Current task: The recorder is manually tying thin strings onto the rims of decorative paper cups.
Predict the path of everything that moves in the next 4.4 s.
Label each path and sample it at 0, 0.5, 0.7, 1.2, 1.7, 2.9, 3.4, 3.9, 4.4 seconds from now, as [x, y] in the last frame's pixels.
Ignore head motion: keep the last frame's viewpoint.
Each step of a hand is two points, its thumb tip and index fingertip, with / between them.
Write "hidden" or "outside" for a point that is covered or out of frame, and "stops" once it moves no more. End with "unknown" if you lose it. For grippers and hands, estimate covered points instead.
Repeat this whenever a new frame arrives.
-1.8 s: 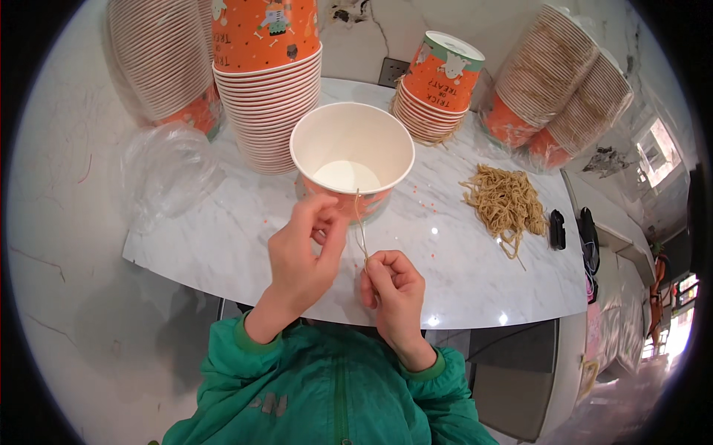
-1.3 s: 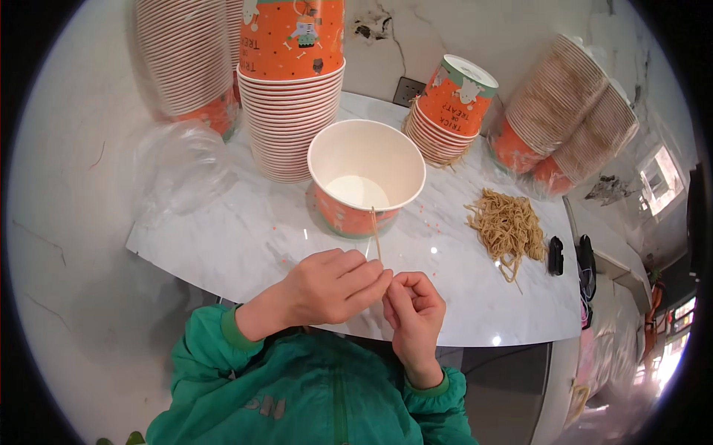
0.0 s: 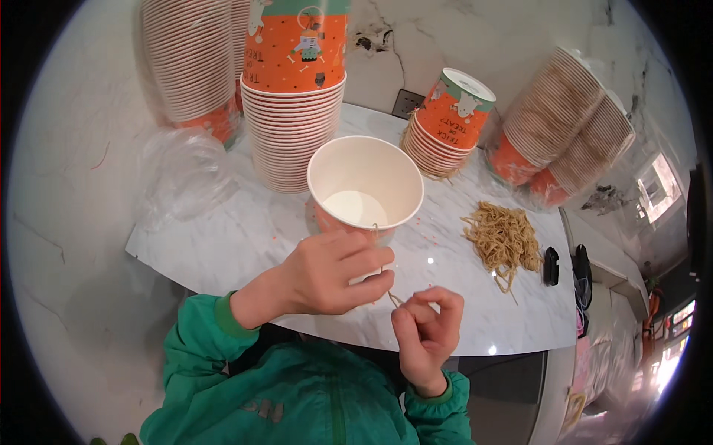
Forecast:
orange Halloween paper cup: [363, 192] [364, 195] [366, 195] [376, 200] [374, 227] [382, 202] stops
thin twine string: [393, 297] [397, 302] [388, 296] [379, 296] [405, 211] [432, 232] [432, 224] [429, 232] [434, 222]
left hand: [370, 278]/[389, 273] [373, 287]/[389, 283] [354, 241]/[376, 235] [352, 231]/[342, 222] [362, 148]/[361, 127] [384, 317]/[392, 311] [343, 301]/[349, 296] [346, 289]/[350, 284] [345, 230]/[361, 215]
right hand: [397, 313]/[420, 291] [413, 317]/[433, 297] [404, 348]/[410, 349] [421, 351]/[410, 350] [437, 251]/[433, 226] [456, 275]/[456, 245] [402, 293]/[411, 264] [367, 296]/[371, 288] [387, 276]/[391, 272]

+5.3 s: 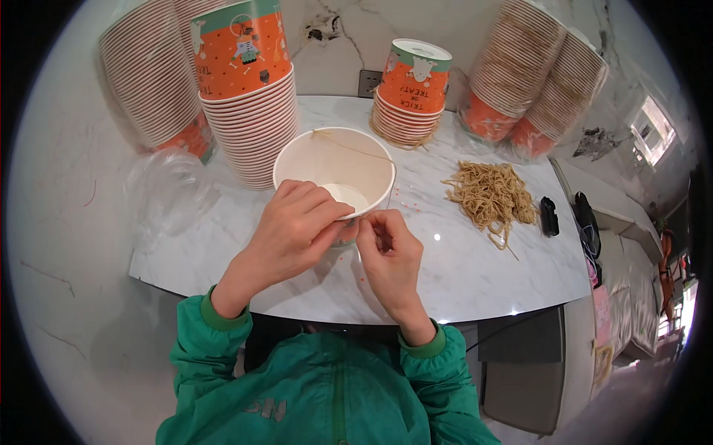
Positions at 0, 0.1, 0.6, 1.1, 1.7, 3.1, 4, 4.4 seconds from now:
thin twine string: [385, 162] [385, 162] [389, 163] [395, 168] [380, 155] [375, 197] stops
left hand: [339, 228]/[347, 212] [337, 219]/[347, 202] [355, 210]/[359, 213] [357, 214]/[352, 218] [346, 203]/[342, 206] [299, 217]/[309, 219] [346, 281]/[351, 275] [343, 272]/[352, 263]
right hand: [362, 223]/[365, 224] [361, 222]/[365, 225] [362, 219]/[364, 223] [365, 218]/[364, 225] [360, 232]/[372, 215] [375, 270]/[373, 261] [380, 274]/[376, 263] [352, 283]/[355, 252]

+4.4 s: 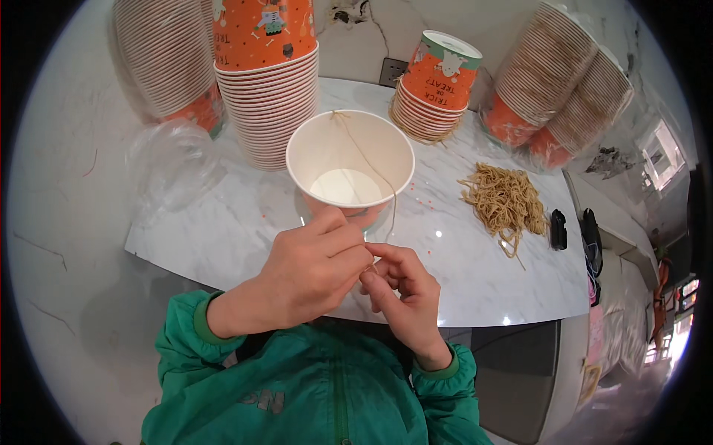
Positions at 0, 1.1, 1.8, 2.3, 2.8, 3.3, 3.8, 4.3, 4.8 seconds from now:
orange Halloween paper cup: [350, 170] [350, 170] [352, 169] [353, 170] [353, 170] [353, 170] [353, 170] [378, 172] [379, 175]
thin twine string: [392, 189] [380, 179] [387, 183] [387, 183] [394, 183] [397, 182] [387, 190] [405, 191] [400, 193]
left hand: [353, 267]/[365, 259] [353, 179]/[360, 171] [366, 202]/[371, 203] [342, 179]/[341, 176] [346, 259]/[347, 256] [370, 230]/[371, 226] [362, 227]/[363, 226] [367, 232]/[367, 231] [363, 231]/[363, 227]
right hand: [361, 279]/[368, 247] [381, 219]/[383, 220] [375, 211]/[376, 214] [380, 232]/[385, 227] [359, 255]/[363, 245] [377, 249]/[376, 236] [383, 251]/[386, 240] [387, 255]/[392, 244] [382, 252]/[386, 234]

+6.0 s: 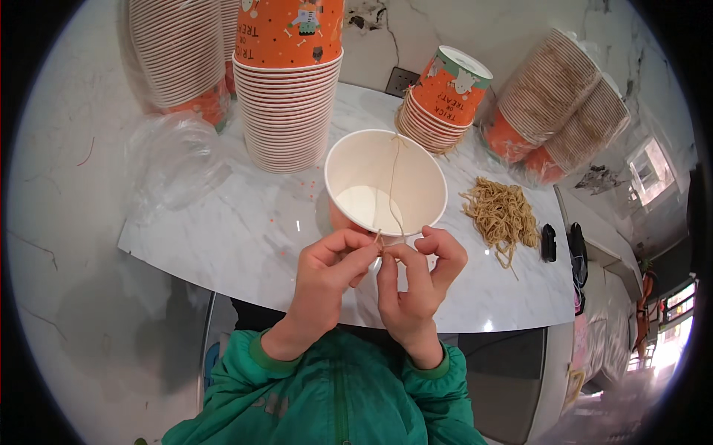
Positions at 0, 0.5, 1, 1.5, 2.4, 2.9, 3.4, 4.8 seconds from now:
thin twine string: [391, 201] [394, 210] [388, 190] [397, 180] [376, 204] stops
left hand: [369, 249]/[373, 250] [361, 252]/[358, 250] [345, 252]/[344, 243] [336, 243]/[336, 236] [345, 256]/[336, 238] [347, 262]/[339, 248] [355, 270]/[352, 258] [359, 264]/[361, 259]
right hand: [390, 257]/[392, 245] [378, 259]/[386, 251] [361, 237]/[362, 228] [355, 240]/[357, 233] [375, 265]/[374, 250] [361, 274]/[367, 254] [381, 263]/[372, 254] [384, 262]/[377, 254]

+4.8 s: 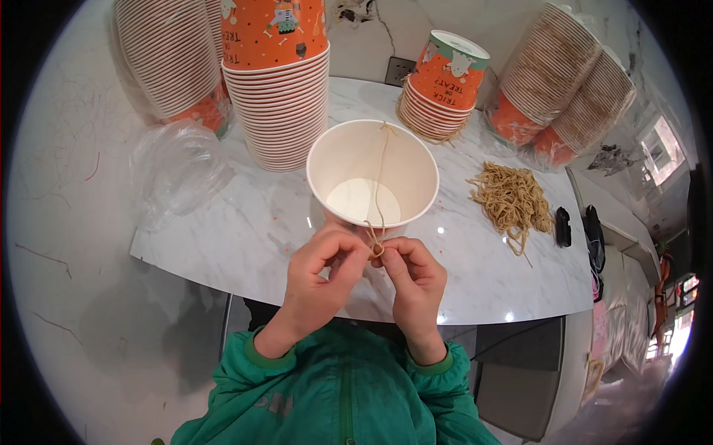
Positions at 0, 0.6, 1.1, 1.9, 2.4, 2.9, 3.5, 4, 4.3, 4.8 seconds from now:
orange Halloween paper cup: [371, 179] [389, 196] [400, 182] [389, 180] [345, 185] [286, 165] [376, 177] [415, 176] [421, 182] [435, 171]
thin twine string: [377, 195] [384, 189] [387, 187] [377, 186] [366, 189] [368, 204] [413, 178] [411, 240] [409, 249] [419, 237]
left hand: [359, 257]/[361, 252] [361, 242]/[379, 231] [363, 237]/[380, 229] [337, 237]/[349, 230] [332, 248]/[342, 242] [356, 234]/[355, 216] [354, 216]/[359, 209] [324, 227]/[338, 214] [326, 230]/[340, 210] [350, 236]/[363, 199]
right hand: [385, 254]/[379, 247] [392, 250]/[380, 245] [389, 244]/[379, 242] [370, 246]/[365, 244] [418, 240]/[409, 213] [380, 210]/[377, 204] [456, 160]/[453, 148] [427, 284]/[424, 278] [445, 268]/[446, 248] [456, 234]/[453, 210]

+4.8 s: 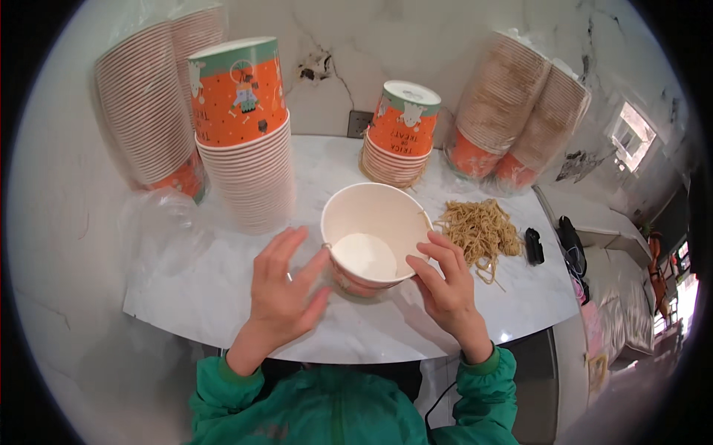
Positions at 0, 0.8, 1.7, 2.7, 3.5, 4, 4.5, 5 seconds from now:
orange Halloween paper cup: [374, 238] [408, 89] [401, 110] stops
thin twine string: [384, 284] [406, 128] hidden hidden hidden hidden hidden hidden
orange Halloween paper cup: [238, 92] [238, 92] [238, 92] [232, 89] outside [428, 175] [354, 249] [351, 259]
left hand: [321, 291]/[327, 258] [288, 279]/[288, 254] [301, 277]/[298, 255] [245, 169]/[230, 149] [252, 162]/[222, 150] [334, 231]/[322, 204] [338, 244]/[343, 214] [328, 257]/[331, 242]
right hand: [420, 276]/[412, 256] [434, 112]/[425, 117] [352, 188]/[351, 188] [235, 41]/[240, 44] outside [458, 188]/[439, 176] [402, 277]/[391, 291] [379, 251]/[387, 207]

